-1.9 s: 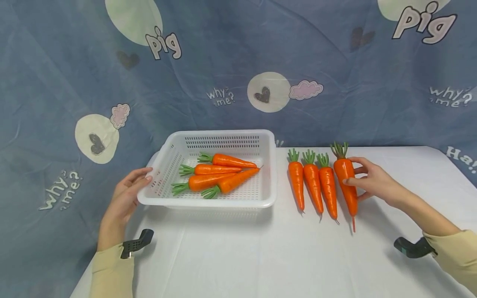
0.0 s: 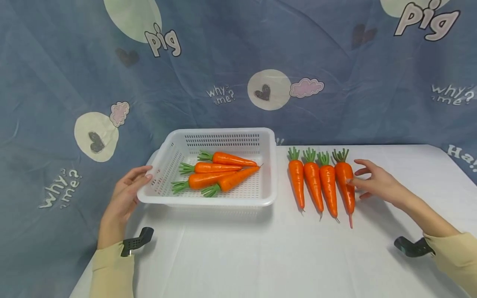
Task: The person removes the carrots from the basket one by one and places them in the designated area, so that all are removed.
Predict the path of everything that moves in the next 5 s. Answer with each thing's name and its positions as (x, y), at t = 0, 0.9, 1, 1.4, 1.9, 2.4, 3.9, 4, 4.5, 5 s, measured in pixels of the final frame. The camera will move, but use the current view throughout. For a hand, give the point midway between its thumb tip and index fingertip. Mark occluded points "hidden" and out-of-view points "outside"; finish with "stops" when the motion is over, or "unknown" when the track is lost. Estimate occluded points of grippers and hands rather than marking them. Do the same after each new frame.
right hand: (342, 171) (316, 168) (311, 168) (290, 169) (267, 172) (244, 171) (220, 180) (219, 180) (220, 182) (219, 185)

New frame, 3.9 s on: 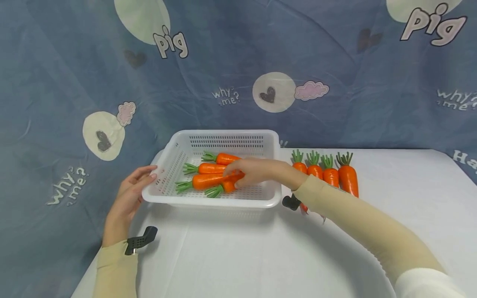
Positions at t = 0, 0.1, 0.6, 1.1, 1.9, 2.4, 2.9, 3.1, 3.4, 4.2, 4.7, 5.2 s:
orange carrot with green leaves: (234, 182) (234, 182) (235, 184) (236, 186) (230, 173) (228, 161) (229, 151) (231, 149) (235, 148) (250, 150) (261, 150) (275, 152)
right hand: (223, 181) (223, 181) (223, 183) (222, 186) (214, 169) (214, 155) (219, 139) (223, 136) (228, 133) (245, 132) (256, 131) (271, 133)

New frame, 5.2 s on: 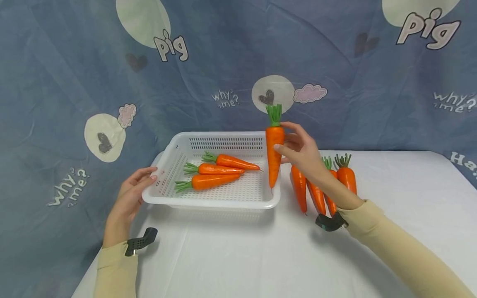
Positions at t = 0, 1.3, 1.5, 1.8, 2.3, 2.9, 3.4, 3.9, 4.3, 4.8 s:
orange carrot with green leaves: (274, 154) (310, 159) (315, 162) (324, 165) (342, 169) (362, 176) (369, 181) (373, 187) (371, 190) (368, 191)
right hand: (270, 135) (306, 141) (311, 143) (320, 146) (333, 152) (352, 158) (361, 166) (365, 173) (361, 176) (359, 178)

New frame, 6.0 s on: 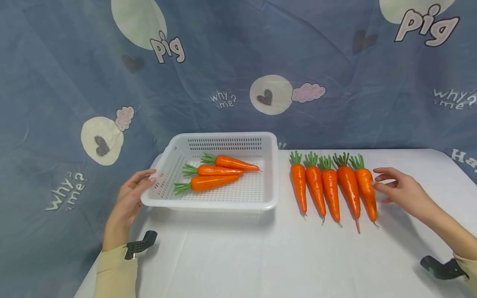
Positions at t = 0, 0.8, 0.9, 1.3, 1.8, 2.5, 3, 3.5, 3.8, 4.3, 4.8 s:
right hand: (363, 177) (321, 179) (315, 180) (294, 184) (275, 181) (256, 178) (238, 179) (222, 179) (216, 178) (200, 168) (193, 167)

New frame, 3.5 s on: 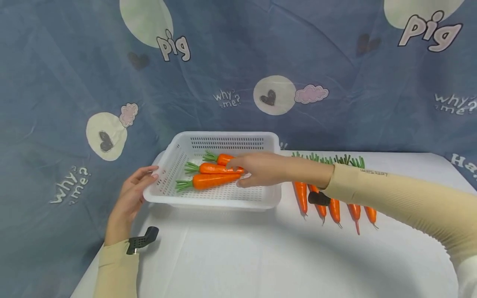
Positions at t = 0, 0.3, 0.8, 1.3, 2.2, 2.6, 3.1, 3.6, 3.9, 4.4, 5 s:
thick orange carrot with green leaves: (213, 180) (213, 180) (213, 180) (213, 180) (213, 180) (212, 187) (212, 190) (212, 188) (211, 182) (208, 178) (209, 168)
right hand: (224, 178) (219, 176) (202, 166) (196, 165) (196, 177) (195, 182) (195, 186) (196, 184) (194, 180) (192, 173) (192, 161)

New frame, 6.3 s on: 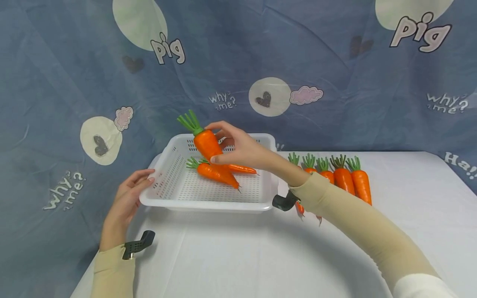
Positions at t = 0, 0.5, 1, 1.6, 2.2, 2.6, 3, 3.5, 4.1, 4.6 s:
thick orange carrot with green leaves: (213, 154) (222, 156) (235, 156) (253, 161) (272, 167) (291, 169) (307, 171) (327, 175) (346, 181) (364, 183)
right hand: (201, 145) (210, 145) (226, 145) (243, 148) (263, 153) (280, 152) (296, 154) (317, 158) (335, 165) (353, 167)

